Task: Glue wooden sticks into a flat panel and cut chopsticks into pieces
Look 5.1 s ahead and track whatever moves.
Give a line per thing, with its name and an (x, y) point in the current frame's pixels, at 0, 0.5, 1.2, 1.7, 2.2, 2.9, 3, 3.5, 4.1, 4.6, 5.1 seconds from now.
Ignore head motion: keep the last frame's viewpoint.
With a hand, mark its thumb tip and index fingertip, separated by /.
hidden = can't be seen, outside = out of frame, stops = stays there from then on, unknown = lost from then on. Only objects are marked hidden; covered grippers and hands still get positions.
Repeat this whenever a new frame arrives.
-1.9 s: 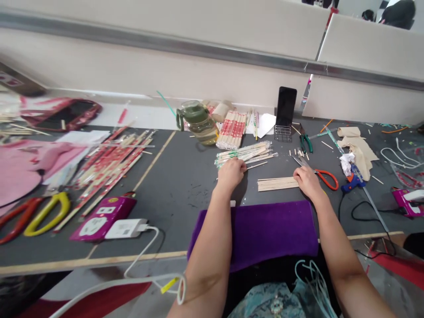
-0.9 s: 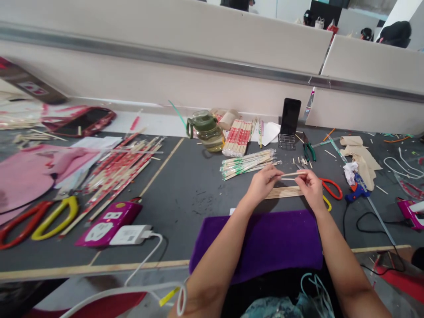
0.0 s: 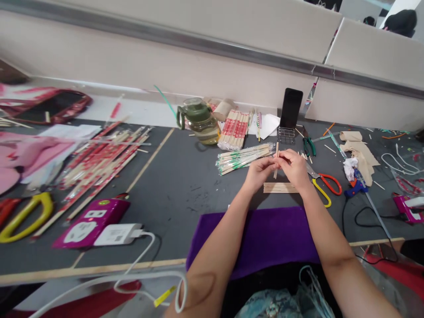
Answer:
pair of bare wooden chopsticks: (276, 161) (278, 161) (281, 161) (283, 163) (280, 165) (276, 166) (277, 166) (268, 163) (233, 162) (237, 164) (261, 170)
yellow patterned pencil: (258, 126) (258, 126) (258, 126) (258, 126) (258, 126) (258, 126) (258, 126) (258, 126) (257, 124) (264, 128) (293, 163)
left hand: (280, 166)/(280, 166) (281, 167)/(282, 166) (282, 167)/(284, 167) (284, 171)/(283, 171) (284, 167)/(281, 169) (282, 167)/(277, 171) (282, 166)/(278, 169) (274, 162)/(272, 165) (233, 148)/(236, 151) (239, 149)/(242, 152) (268, 159)/(267, 160)
right hand: (275, 157)/(272, 160) (279, 158)/(275, 160) (281, 157)/(279, 160) (281, 155)/(283, 160) (280, 157)/(282, 162) (277, 159)/(278, 164) (277, 159)/(278, 163) (279, 152)/(278, 156) (258, 139)/(257, 133) (270, 134)/(268, 128) (317, 162)/(318, 160)

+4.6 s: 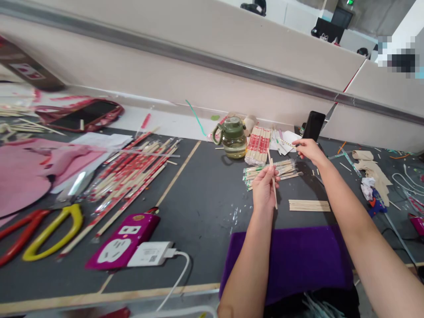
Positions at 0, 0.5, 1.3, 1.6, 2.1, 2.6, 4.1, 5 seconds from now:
pair of bare wooden chopsticks: (273, 179) (294, 185) (309, 185) (314, 188) (316, 189) (315, 189) (317, 190) (286, 189)
yellow patterned pencil: (289, 144) (325, 180) (363, 203) (361, 212) (360, 213) (359, 213) (361, 210) (338, 206)
left hand: (277, 166)/(275, 167) (304, 176)/(298, 176) (318, 183)/(313, 187) (324, 187)/(318, 191) (324, 189)/(319, 193) (321, 190)/(318, 193) (324, 190)/(319, 193) (295, 186)/(297, 189)
right hand: (295, 150)/(292, 144) (345, 180)/(345, 178) (330, 187)/(327, 185) (331, 189)/(331, 189) (329, 192)/(329, 191) (329, 193)/(328, 191) (330, 193)/(329, 192) (326, 183)/(325, 176)

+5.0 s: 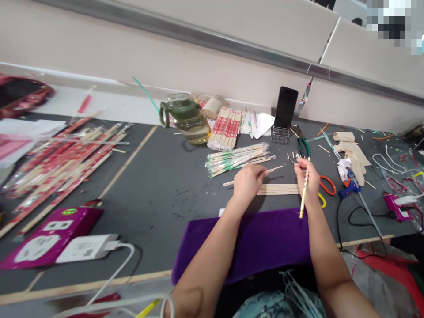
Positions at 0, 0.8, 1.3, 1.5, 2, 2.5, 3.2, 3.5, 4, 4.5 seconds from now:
pair of bare wooden chopsticks: (254, 176) (258, 175) (260, 177) (261, 179) (268, 180) (276, 180) (280, 182) stops
yellow patterned pencil: (304, 191) (295, 191) (292, 192) (293, 191) (298, 191) (304, 191) (306, 192) stops
left hand: (265, 173)/(268, 175) (267, 174)/(269, 175) (269, 176)/(270, 178) (271, 177)/(272, 179) (279, 178)/(280, 180) (257, 173)/(260, 173) (257, 183)/(260, 183) (257, 182)/(261, 183) (257, 184)/(259, 186) (258, 185)/(259, 186)
right hand: (296, 168)/(296, 161) (290, 173)/(286, 169) (287, 175)/(283, 172) (287, 175)/(283, 176) (288, 177)/(285, 177) (297, 180)/(296, 183) (303, 181)/(297, 181) (305, 179)/(299, 179) (303, 182)/(300, 186) (302, 181)/(300, 185)

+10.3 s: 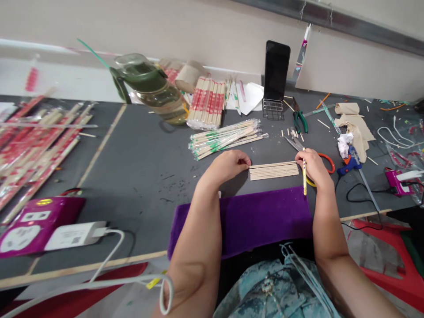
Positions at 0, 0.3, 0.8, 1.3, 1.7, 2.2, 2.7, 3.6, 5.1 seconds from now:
pair of bare wooden chopsticks: (273, 163) (273, 163) (273, 164) (273, 164) (271, 159) (252, 158) (251, 160) (239, 153) (243, 155)
yellow patterned pencil: (305, 173) (305, 173) (305, 174) (304, 174) (304, 176) (294, 182) (292, 183) (287, 136) (284, 133)
scissors with red and yellow handles: (319, 161) (319, 161) (319, 161) (319, 161) (319, 161) (319, 161) (319, 161) (319, 161) (310, 164)
left hand: (247, 166)/(249, 168) (247, 166)/(249, 168) (247, 166)/(250, 167) (247, 166)/(249, 167) (254, 150)/(257, 150) (276, 161)/(275, 163) (274, 161)/(276, 165) (258, 147)/(262, 150) (261, 147)/(265, 150)
right hand: (299, 160)/(296, 165) (299, 160)/(296, 165) (299, 160)/(296, 165) (298, 159)/(296, 165) (295, 157)/(292, 162) (282, 159)/(278, 162) (280, 161)/(277, 164) (306, 133)/(302, 137) (316, 170)/(315, 157)

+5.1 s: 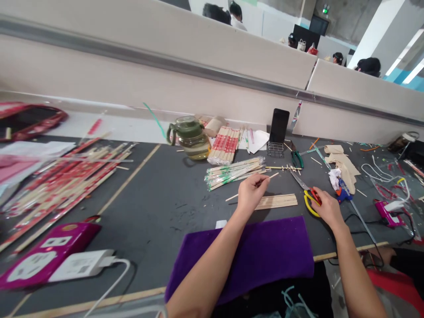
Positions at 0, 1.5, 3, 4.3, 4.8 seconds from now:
pair of bare wooden chopsticks: (252, 186) (248, 189) (273, 193) (268, 199) (269, 199)
scissors with red and yellow handles: (308, 193) (314, 196) (319, 197) stops
left hand: (268, 179)/(270, 182) (264, 185)/(266, 188) (249, 196)/(251, 194) (243, 199)/(245, 197) (244, 200)/(247, 200)
right hand: (315, 200)/(313, 189) (316, 204)/(317, 191) (298, 193)/(293, 196) (294, 201)/(288, 202) (294, 201)/(288, 203)

